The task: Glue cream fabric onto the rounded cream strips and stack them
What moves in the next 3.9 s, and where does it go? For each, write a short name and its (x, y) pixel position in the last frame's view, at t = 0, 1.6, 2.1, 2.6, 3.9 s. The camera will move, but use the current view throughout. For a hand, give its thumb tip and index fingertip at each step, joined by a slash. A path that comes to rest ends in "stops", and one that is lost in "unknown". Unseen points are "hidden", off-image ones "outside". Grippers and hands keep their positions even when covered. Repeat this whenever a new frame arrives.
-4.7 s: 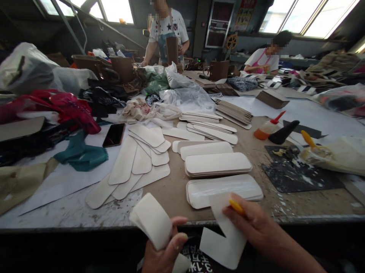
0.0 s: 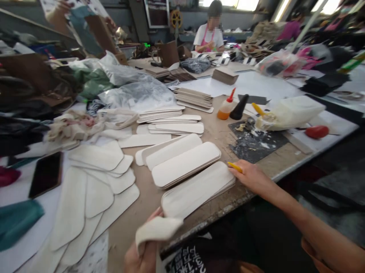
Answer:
yellow-handled glue brush: (238, 169) (239, 172) (253, 188) (249, 195) (238, 156)
bunch of cream fabric pieces: (155, 232) hidden hidden (121, 244) (148, 211)
cream fabric piece: (198, 190) (193, 199) (194, 208) (189, 215) (170, 152)
rounded cream strip: (198, 190) (193, 200) (194, 209) (188, 217) (170, 153)
right hand: (231, 168)/(228, 170) (231, 170)/(231, 174) (229, 176)/(235, 180) (226, 188)/(240, 195) (232, 138)/(228, 151)

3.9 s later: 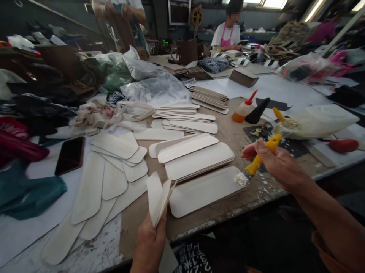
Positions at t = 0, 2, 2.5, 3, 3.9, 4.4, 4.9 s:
yellow-handled glue brush: (258, 161) (236, 205) (251, 203) (233, 214) (231, 204) (258, 179) (225, 217)
bunch of cream fabric pieces: (159, 202) (186, 243) (181, 245) (176, 248) (180, 251) (184, 247) (184, 249)
left hand: (164, 213)/(164, 203) (176, 238)/(182, 219) unknown
right hand: (255, 141)/(245, 154) (235, 201)/(226, 197) (244, 203)/(234, 199) (225, 213)/(219, 208) (224, 203)/(220, 203) (252, 177)/(251, 178) (218, 216)/(212, 217)

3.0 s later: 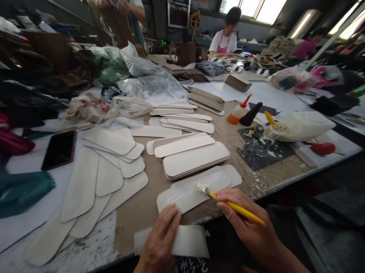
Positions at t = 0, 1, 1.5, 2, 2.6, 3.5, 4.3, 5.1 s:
yellow-handled glue brush: (231, 205) (229, 196) (252, 175) (223, 208) (211, 199) (248, 179) (202, 215) (231, 211)
bunch of cream fabric pieces: (174, 241) (178, 244) (182, 240) (182, 242) (179, 246) (181, 244) (166, 232) (184, 248)
left hand: (166, 235)/(182, 213) (169, 239)/(179, 216) (173, 236)/(180, 218) (178, 254)/(182, 220) (167, 241)/(181, 218) (172, 241)/(181, 221) (192, 238)/(198, 263) (197, 261)/(200, 250)
right hand: (223, 205)/(217, 200) (222, 196)/(217, 196) (247, 172)/(245, 173) (217, 207)/(211, 208) (208, 196)/(206, 201) (245, 174)/(241, 177) (173, 226)/(183, 224) (210, 198)/(214, 206)

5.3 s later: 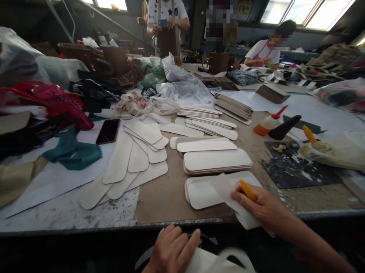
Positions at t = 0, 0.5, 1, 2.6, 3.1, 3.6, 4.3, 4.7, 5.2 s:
yellow-handled glue brush: (251, 194) (215, 185) (213, 185) (256, 175) (270, 176) (275, 181) (287, 198) (277, 208) (273, 217)
bunch of cream fabric pieces: (211, 262) (206, 242) (205, 234) hidden hidden (172, 199) (162, 204) (154, 207) (152, 203)
rounded cream strip: (225, 190) (225, 190) (225, 190) (225, 190) (225, 190) (225, 189) (226, 188) (215, 196) (210, 199)
cream fabric piece: (234, 199) (226, 191) (225, 192) (216, 192) (219, 190) (224, 189) (226, 187) (215, 194) (210, 198)
left hand: (196, 241)/(201, 234) (190, 223)/(195, 213) (189, 214)/(194, 209) unknown
right hand: (229, 192)/(236, 202) (206, 191)/(213, 196) (206, 190)/(209, 191) (252, 178)/(252, 179) (262, 175)/(264, 178) (263, 178)/(262, 181) (265, 178)/(269, 186) (255, 187)/(258, 192) (252, 193)/(256, 198)

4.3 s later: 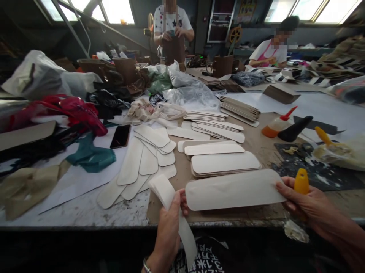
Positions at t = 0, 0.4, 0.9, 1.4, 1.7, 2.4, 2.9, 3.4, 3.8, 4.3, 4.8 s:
yellow-handled glue brush: (299, 202) (288, 211) (284, 221) (283, 215) (280, 212) (276, 197) (290, 165) (246, 185) (253, 190) (293, 189) (222, 203)
bunch of cream fabric pieces: (172, 205) (165, 208) (163, 204) (165, 194) (165, 190) (172, 187) (170, 187) (196, 228) (197, 224) (202, 227) (200, 227)
rounded cream strip: (235, 190) (224, 198) (218, 201) (216, 196) (216, 193) (220, 184) (225, 163) stops
cream fabric piece: (235, 190) (224, 197) (218, 200) (216, 195) (215, 192) (220, 183) (225, 162) stops
left hand: (181, 190)/(186, 195) (179, 194)/(180, 194) (173, 194)/(174, 191) (175, 188)/(177, 189) (169, 182)/(178, 185) (184, 175)/(183, 180) (178, 189)/(180, 185) (190, 215)/(200, 208) (185, 214)/(199, 205) (186, 217)/(199, 206) (189, 219)/(201, 208)
right hand: (274, 181)/(280, 190) (265, 190)/(268, 195) (262, 196)/(266, 202) (264, 190)/(265, 200) (264, 185)/(265, 198) (252, 179)/(260, 184) (276, 147)/(269, 157) (238, 177)/(237, 184) (245, 183)/(247, 188) (286, 182)/(288, 188) (215, 200)/(212, 203)

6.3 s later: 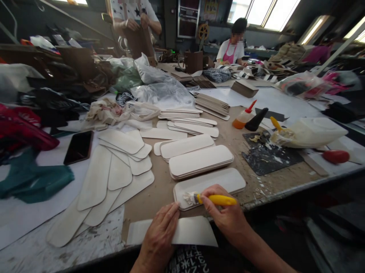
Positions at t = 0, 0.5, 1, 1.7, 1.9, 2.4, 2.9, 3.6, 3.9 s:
yellow-handled glue brush: (209, 199) (238, 184) (215, 206) (208, 212) (208, 213) (207, 216) (233, 186) (201, 180) (198, 181)
bunch of cream fabric pieces: (178, 231) (180, 230) (181, 234) (176, 217) (174, 217) (159, 221) (179, 228) (196, 244) (199, 241)
cream fabric piece: hidden hidden hidden hidden hidden (183, 203) (225, 190) (210, 193) (210, 193)
left hand: (166, 226)/(182, 212) (167, 226)/(181, 213) (168, 227)/(182, 214) (194, 224)/(195, 259) (192, 224)/(199, 235) (179, 211)/(177, 207) (186, 236)/(191, 225) (171, 224)/(180, 225) (172, 221)/(181, 223)
right hand: (207, 196)/(205, 200) (231, 181)/(232, 185) (212, 200)/(210, 207) (183, 220)/(191, 217) (186, 213)/(192, 217) (184, 205)/(189, 211) (213, 173)/(218, 181) (194, 189)/(200, 191) (193, 189)/(197, 190)

